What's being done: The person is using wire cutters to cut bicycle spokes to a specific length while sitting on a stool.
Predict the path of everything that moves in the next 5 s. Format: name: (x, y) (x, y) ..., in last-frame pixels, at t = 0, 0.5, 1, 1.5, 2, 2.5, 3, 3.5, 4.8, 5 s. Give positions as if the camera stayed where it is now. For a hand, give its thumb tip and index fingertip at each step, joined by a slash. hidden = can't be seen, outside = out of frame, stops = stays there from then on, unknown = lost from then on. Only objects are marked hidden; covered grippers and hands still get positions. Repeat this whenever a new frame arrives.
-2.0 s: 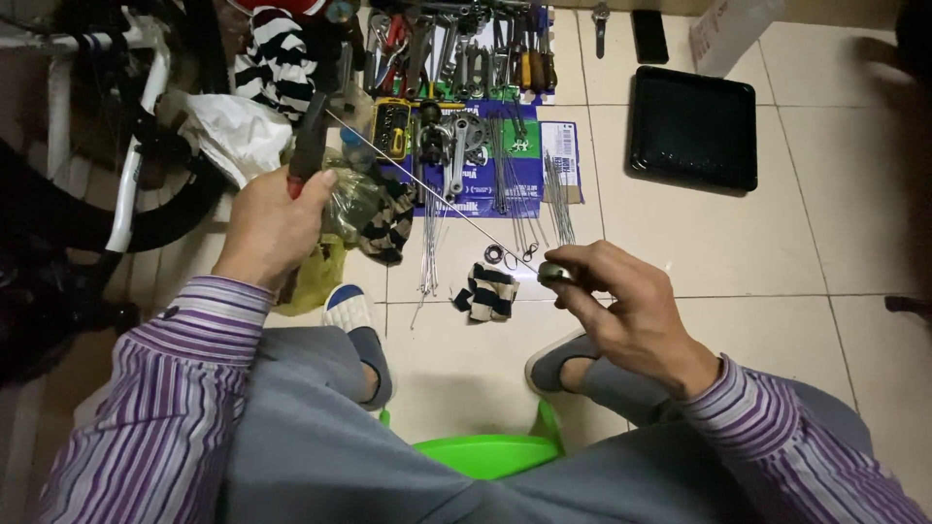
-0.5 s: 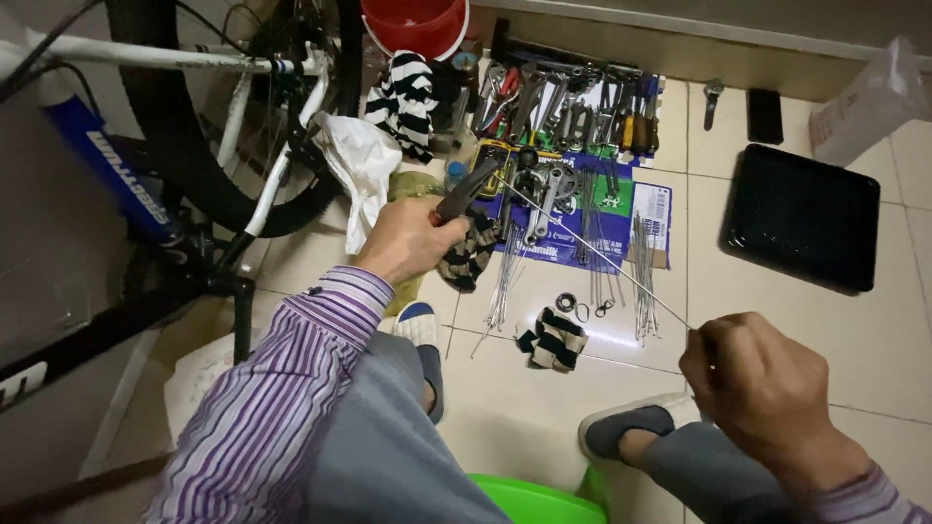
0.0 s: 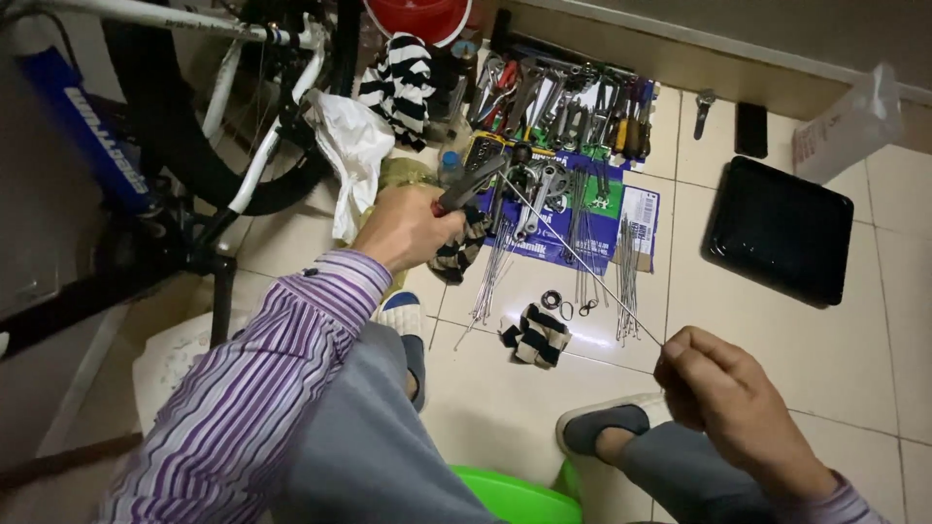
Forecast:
red-handled pliers: (460, 192) (474, 192) (451, 181) (451, 183) (456, 181) (469, 175) (468, 174) (494, 175) (481, 175) (500, 173)
round metal spoke wrench: hidden hidden (678, 367) (665, 370) (675, 365) (670, 362) hidden hidden (652, 373) (618, 398)
thin metal bicycle spoke: (585, 265) (594, 265) (574, 251) (562, 249) (570, 243) (578, 238) (584, 249) (574, 257) (562, 250) (559, 265)
left hand: (458, 214)/(433, 234) (472, 222)/(459, 236) (465, 210)/(433, 228) (458, 215)/(426, 231) (471, 216)/(439, 232) (491, 204)/(475, 219) (487, 196)/(482, 210) (532, 190)/(537, 199) (524, 181)/(515, 185) (539, 191)/(536, 207)
right hand: (669, 347)/(670, 381) (679, 362)/(679, 380) (694, 327)/(644, 347) (630, 384)/(650, 338) (645, 353)/(676, 336) (643, 359)/(649, 336) (656, 363)/(640, 358) (634, 375)/(621, 367) (622, 367)/(618, 375) (591, 397)/(609, 406)

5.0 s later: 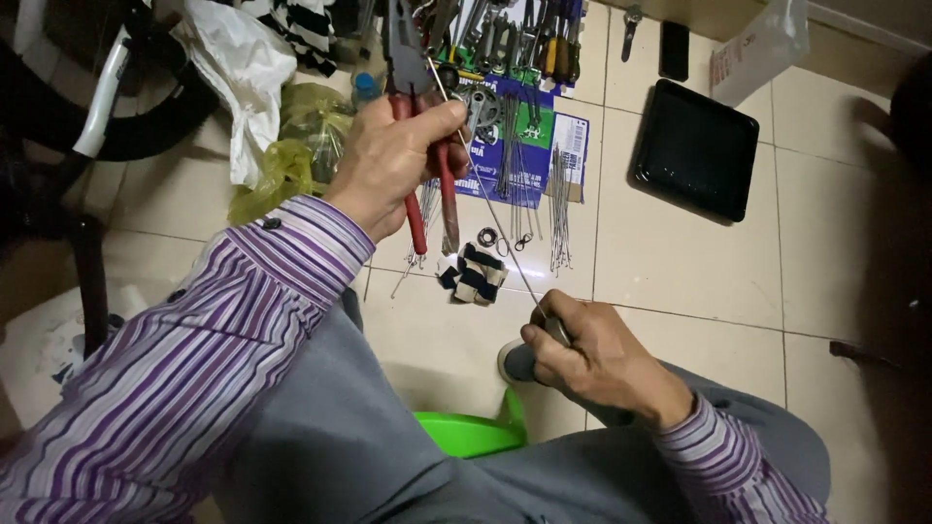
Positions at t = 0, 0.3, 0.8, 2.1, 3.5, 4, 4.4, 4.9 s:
red-handled pliers: (411, 87) (429, 94) (425, 103) (394, 148) (382, 123) (362, 111) stops
round metal spoke wrench: (553, 330) (551, 344) hidden hidden (615, 315) (596, 300) (608, 298) (603, 297)
thin metal bicycle spoke: (488, 196) (492, 209) (539, 168) (520, 206) (512, 197) (492, 176) (503, 181) (501, 180)
left hand: (460, 108)/(457, 128) (473, 116)/(470, 132) (450, 130)/(458, 144) (410, 171)/(394, 180) (407, 167)/(377, 182) (389, 141)/(356, 173) (391, 148)/(352, 178) (389, 150)/(349, 179)
right hand: (527, 333)/(545, 340) (523, 351)/(545, 354) (582, 299)/(570, 330) (591, 310)/(596, 300) (625, 271)/(590, 324) (622, 278)/(572, 275) (631, 263)/(573, 282) (628, 277)/(573, 273)

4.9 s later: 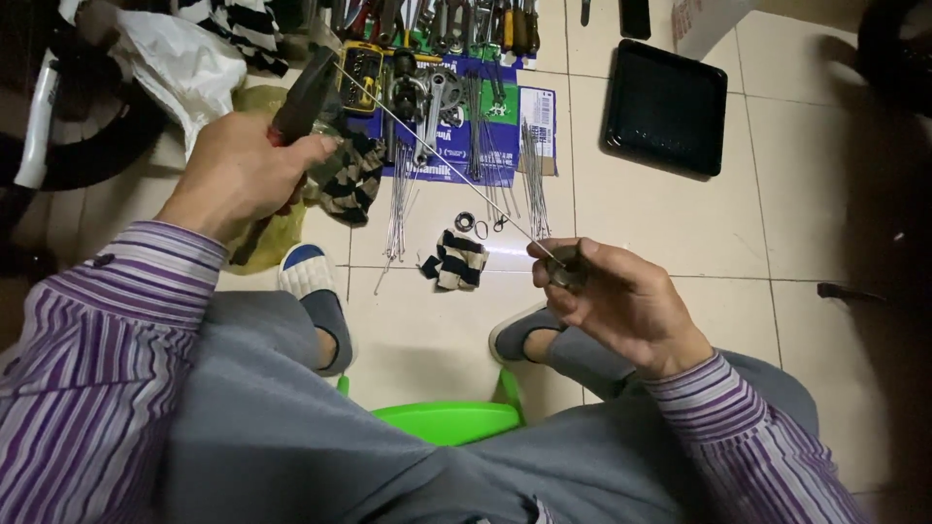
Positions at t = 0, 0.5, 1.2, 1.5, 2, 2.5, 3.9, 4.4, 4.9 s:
red-handled pliers: (297, 109) (299, 106) (294, 109) (296, 108) (304, 120) (323, 132) (331, 133) (318, 123) (293, 115)
round metal spoke wrench: (564, 269) (546, 276) (576, 262) (570, 261) (577, 262) (558, 287) (587, 267) (616, 254) (609, 269)
thin metal bicycle spoke: (446, 162) (434, 164) (453, 156) (450, 155) (450, 156) (455, 182) (478, 174) (484, 164) (463, 148)
left hand: (329, 144)/(290, 179) (331, 139)/(297, 173) (326, 132)/(274, 168) (325, 132)/(289, 167) (329, 153)/(292, 184) (338, 177)/(310, 201) (342, 159)/(314, 191) (344, 165)/(297, 190) (324, 151)/(281, 181)
right hand: (585, 246)/(532, 248) (526, 294)/(529, 246) (596, 226)/(551, 249) (588, 231)/(546, 251) (588, 219)/(549, 250) (549, 260)/(544, 297) (599, 208)/(573, 252) (631, 208)/(605, 230) (607, 235)/(585, 233)

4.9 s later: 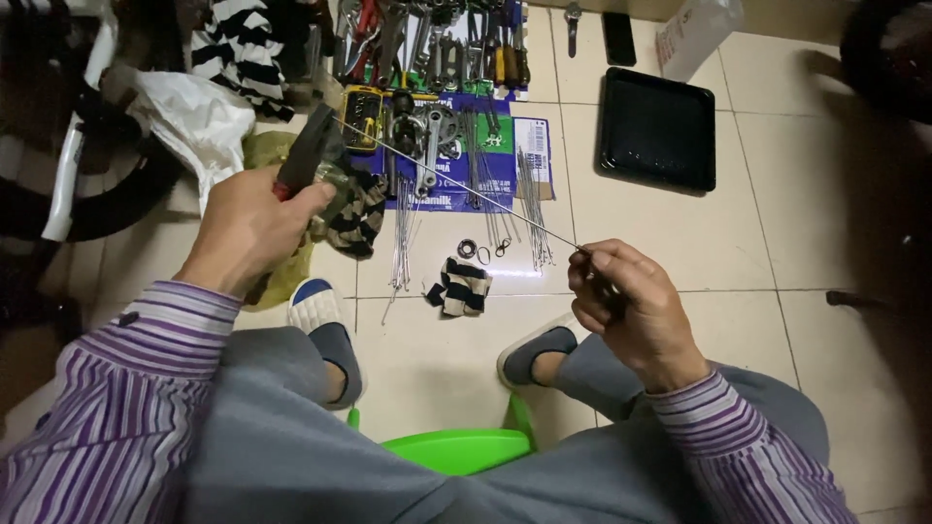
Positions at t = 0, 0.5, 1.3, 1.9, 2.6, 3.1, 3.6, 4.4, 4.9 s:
red-handled pliers: (300, 163) (301, 159) (323, 162) (306, 172) (288, 174) (282, 193) (272, 205) (287, 241) (303, 231)
round metal spoke wrench: (601, 288) (598, 283) (575, 296) hidden hidden hidden hidden hidden hidden
thin metal bicycle spoke: (457, 183) (452, 184) (464, 192) (459, 239) (455, 277) (444, 248) (428, 281) (402, 337) (392, 364)
left hand: (329, 193)/(291, 223) (332, 187)/(294, 220) (349, 201)/(321, 218) (335, 191)/(327, 196) (318, 215)/(326, 201) (316, 216)/(322, 207) (309, 218)/(313, 211) (319, 257)/(323, 249) (339, 255)/(330, 255)
right hand: (597, 256)/(576, 255) (595, 253)/(579, 258) (559, 267)/(546, 269) (466, 304)/(464, 308) (428, 294)/(427, 297) (427, 269)/(436, 271) (397, 255)/(403, 257) (379, 337)/(378, 336) (374, 381)/(380, 383)

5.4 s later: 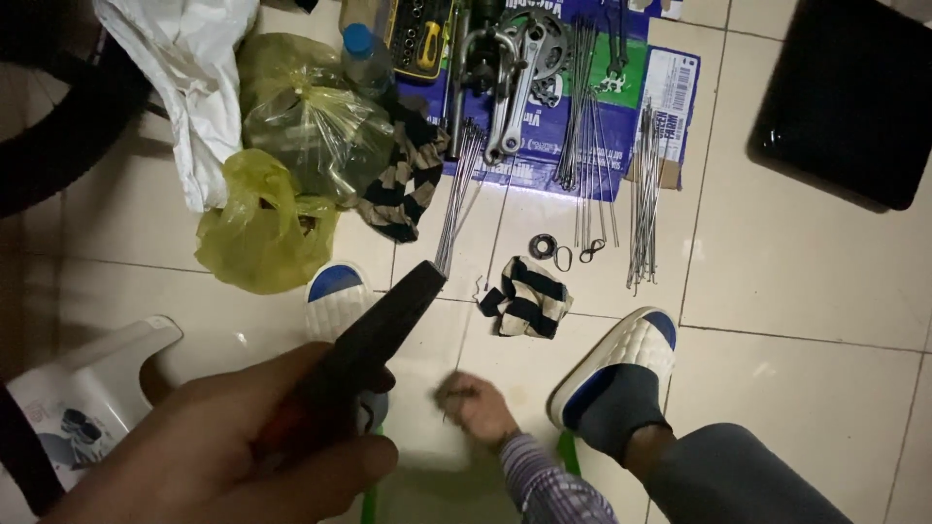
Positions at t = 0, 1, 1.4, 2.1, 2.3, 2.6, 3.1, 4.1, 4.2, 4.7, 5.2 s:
red-handled pliers: (335, 381) (304, 362) (311, 375) (343, 440) (321, 470) (298, 478) outside outside outside stops
thin metal bicycle spoke: (456, 233) (458, 232) (466, 238) (580, 231) (586, 253) (650, 261) outside outside outside outside outside
left hand: (396, 443)/(369, 445) (250, 378)/(271, 352) unknown
right hand: (443, 404)/(438, 399) (464, 203)/(473, 207) (468, 220)/(474, 226) (604, 258)/(592, 245) (571, 295)/(571, 264) (671, 317)/(661, 295) unknown

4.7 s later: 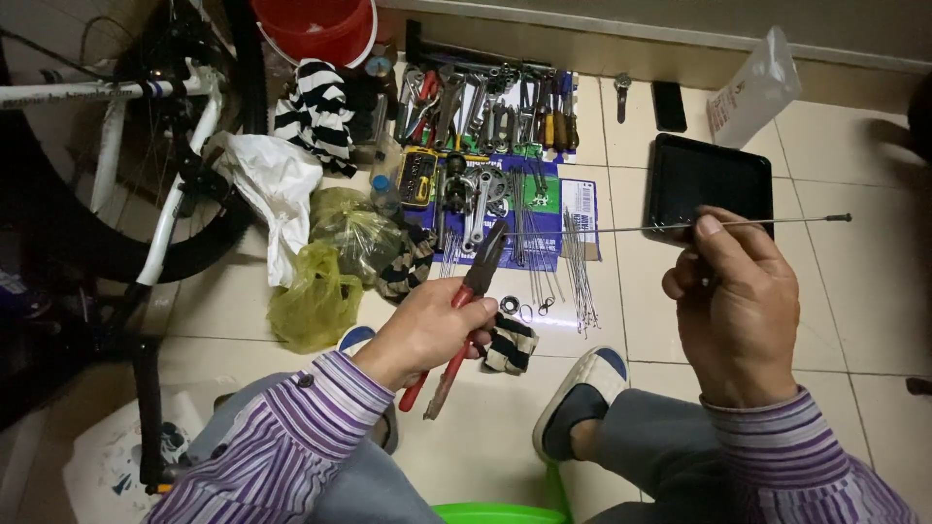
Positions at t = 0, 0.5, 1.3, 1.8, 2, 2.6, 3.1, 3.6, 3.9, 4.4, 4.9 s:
red-handled pliers: (475, 282) (477, 286) (421, 226) (349, 222) (354, 226) (352, 237) (352, 236) (347, 234) (345, 232) stops
round metal spoke wrench: hidden hidden hidden (684, 305) (674, 306) (659, 309) (652, 314) (644, 318) stops
thin metal bicycle spoke: (679, 226) (683, 228) (608, 192) (511, 215) (515, 231) (514, 254) (509, 258) (505, 259) (504, 259) stops
left hand: (494, 303)/(489, 318) (495, 304)/(489, 320) (455, 238)/(434, 272) (375, 226)/(361, 255) (378, 235)/(360, 257) (377, 246)/(361, 257) (375, 248)/(354, 265) (370, 246)/(345, 272) (371, 245)/(347, 263) stops
right hand: (707, 224)/(693, 212) (709, 227)/(701, 212) (643, 287)/(646, 270) (712, 252)/(668, 290) (705, 247)/(650, 287) (675, 265)/(628, 285) (666, 274)/(617, 289) (640, 312)/(616, 298) (650, 307)/(619, 302) (644, 311)/(613, 306) (627, 320)/(614, 312)

